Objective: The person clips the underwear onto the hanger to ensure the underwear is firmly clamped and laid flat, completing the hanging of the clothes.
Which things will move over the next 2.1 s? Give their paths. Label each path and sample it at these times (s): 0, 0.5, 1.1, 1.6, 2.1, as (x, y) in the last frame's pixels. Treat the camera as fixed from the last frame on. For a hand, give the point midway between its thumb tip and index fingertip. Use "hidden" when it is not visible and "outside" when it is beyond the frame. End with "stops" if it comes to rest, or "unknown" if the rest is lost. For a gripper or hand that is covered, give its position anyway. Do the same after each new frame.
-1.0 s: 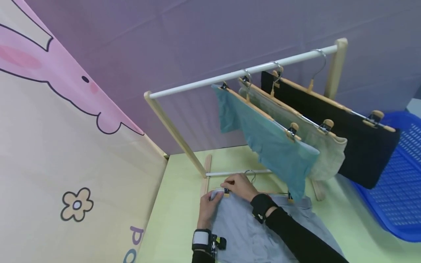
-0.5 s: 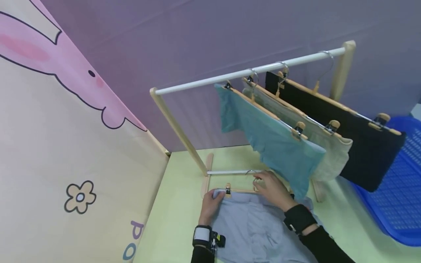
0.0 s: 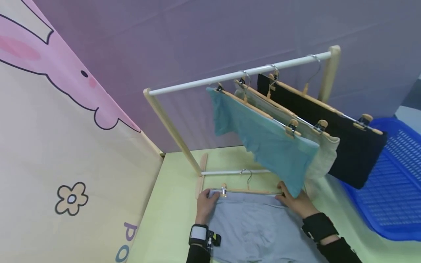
light gray-blue underwear: (257, 228) (254, 228) (253, 229) (248, 230) hidden
left hand: (217, 191) (192, 163) (185, 140) (187, 143) unknown
right hand: (275, 193) (284, 189) (286, 200) (276, 196) unknown

